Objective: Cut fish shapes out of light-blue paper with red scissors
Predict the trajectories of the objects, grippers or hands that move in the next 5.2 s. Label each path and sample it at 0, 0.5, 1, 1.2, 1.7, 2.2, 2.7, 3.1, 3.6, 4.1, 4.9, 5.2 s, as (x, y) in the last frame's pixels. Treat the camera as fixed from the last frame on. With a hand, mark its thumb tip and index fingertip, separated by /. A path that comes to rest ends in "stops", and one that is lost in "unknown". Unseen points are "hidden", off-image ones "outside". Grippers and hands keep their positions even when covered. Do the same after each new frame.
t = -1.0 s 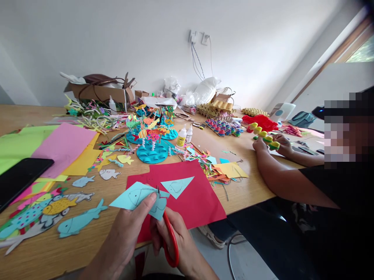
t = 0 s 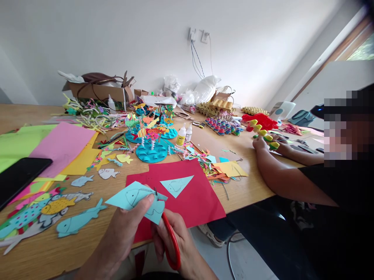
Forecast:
left hand: (155, 193)/(147, 206) (153, 196)/(142, 208) (153, 200)/(148, 202) (152, 201)/(150, 202) (150, 204)/(153, 200) (151, 204)/(156, 199) (150, 204)/(157, 198) (152, 204)/(160, 196) (154, 200)/(158, 198) (155, 192)/(153, 196) (156, 191)/(146, 200) (156, 192)/(146, 201)
right hand: (157, 217)/(146, 238) (155, 218)/(156, 241) (157, 223)/(164, 245) (157, 225)/(164, 246) (154, 226)/(164, 245) (153, 227)/(168, 244) (153, 227)/(168, 239) (153, 224)/(164, 239) (153, 221)/(166, 240) (156, 220)/(151, 244) (157, 215)/(153, 238) (159, 217)/(156, 238)

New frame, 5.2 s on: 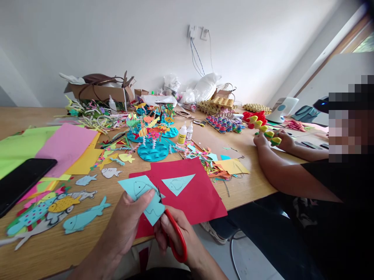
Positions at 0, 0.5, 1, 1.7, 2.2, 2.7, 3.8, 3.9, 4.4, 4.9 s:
red-handled scissors: (170, 225) (169, 225) (168, 218) (167, 207) (164, 200) (158, 187) (157, 171) (157, 171) (159, 173) (160, 172)
light-blue paper with large fish outline: (144, 196) (143, 196) (143, 191) (142, 182) (138, 177) (132, 166) (133, 151) (133, 150) (136, 147) (138, 149)
left hand: (158, 189)/(148, 198) (158, 191)/(146, 201) (156, 187)/(149, 195) (154, 180)/(146, 189) (150, 174)/(144, 180) (145, 163)/(139, 169) (146, 148)/(141, 152) (146, 147)/(140, 152) (149, 145)/(144, 150) (150, 147)/(145, 153)
right hand: (161, 213)/(159, 234) (159, 214)/(159, 233) (158, 206)/(158, 226) (157, 192)/(156, 216) (153, 183)/(155, 211) (148, 174)/(155, 200) (146, 160)/(155, 182) (146, 162)/(155, 182) (148, 168)/(160, 182) (149, 166)/(158, 180)

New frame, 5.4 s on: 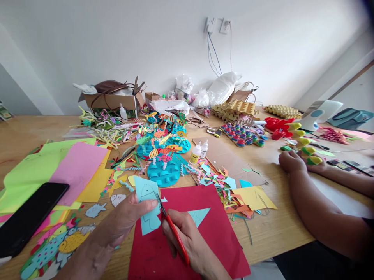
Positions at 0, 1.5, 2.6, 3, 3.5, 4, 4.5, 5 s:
light-blue paper with large fish outline: (148, 202) (146, 204) (144, 205) (145, 205) (146, 204) (149, 203) (158, 204) (159, 207)
left hand: (162, 201)/(157, 206) (158, 197)/(150, 204) (156, 198)/(147, 208) (157, 199)/(147, 206) (159, 197)/(150, 204) (162, 197)/(156, 205) (168, 196)/(162, 208) (169, 197)/(166, 209)
right hand: (160, 219)/(172, 238) (159, 217)/(169, 240) (161, 224)/(177, 238) (164, 223)/(181, 236) (164, 226)/(179, 238) (165, 222)/(178, 238) (168, 216)/(169, 235) (167, 215)/(170, 233)

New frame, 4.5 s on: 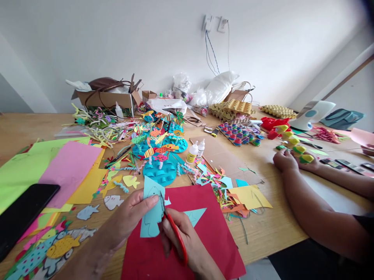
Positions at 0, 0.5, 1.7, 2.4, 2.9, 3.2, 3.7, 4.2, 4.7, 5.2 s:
red-handled scissors: (171, 226) (172, 225) (171, 225) (171, 226) (171, 227) (172, 227) (171, 228) (173, 229) (176, 232) (179, 233)
light-blue paper with large fish outline: (152, 206) (153, 208) (151, 209) (149, 209) (149, 212) (148, 213) (147, 214) (148, 218) (145, 221) (146, 223)
left hand: (162, 197)/(157, 210) (164, 198)/(160, 210) (162, 199)/(156, 210) (159, 199)/(156, 209) (163, 199)/(159, 208) (161, 199)/(159, 209) (161, 199)/(157, 211) (163, 204)/(160, 214) (165, 208)/(163, 213) (168, 211)/(166, 217)
right hand: (162, 218)/(164, 238) (161, 217)/(164, 235) (161, 217)/(165, 239) (161, 218)/(167, 240) (160, 218)/(165, 238) (161, 219)/(166, 241) (161, 220)/(167, 241) (162, 222)/(169, 243) (164, 230)/(178, 244) (167, 229)/(181, 242)

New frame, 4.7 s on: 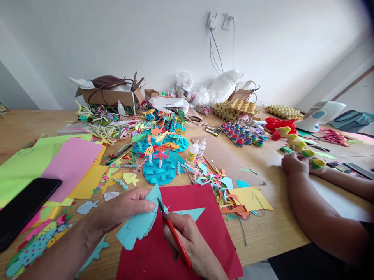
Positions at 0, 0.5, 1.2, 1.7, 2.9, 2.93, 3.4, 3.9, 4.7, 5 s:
red-handled scissors: (172, 230) (175, 231) (178, 230) (189, 209) (158, 234) (158, 234) (159, 233) (160, 234) (164, 241) (163, 239)
light-blue paper with large fish outline: (141, 218) (143, 219) (142, 213) (164, 183) (130, 199) (130, 199) (130, 199) (132, 199) (134, 197) (134, 195)
left hand: (161, 206)/(159, 211) (164, 209)/(163, 215) (162, 211)/(156, 211) (159, 178)/(161, 188) (149, 195)/(150, 199) (148, 195)/(149, 198) (149, 194)/(146, 195) (149, 197)/(148, 200) (150, 201)/(138, 211) (148, 201)/(133, 211)
right hand: (160, 228)/(174, 242) (163, 227)/(177, 240) (168, 226)/(184, 237) (182, 195)/(180, 216) (148, 223)/(146, 240) (148, 223)/(146, 240) (150, 221)/(151, 243) (151, 224)/(153, 242) (153, 229)/(163, 253) (151, 227)/(157, 251)

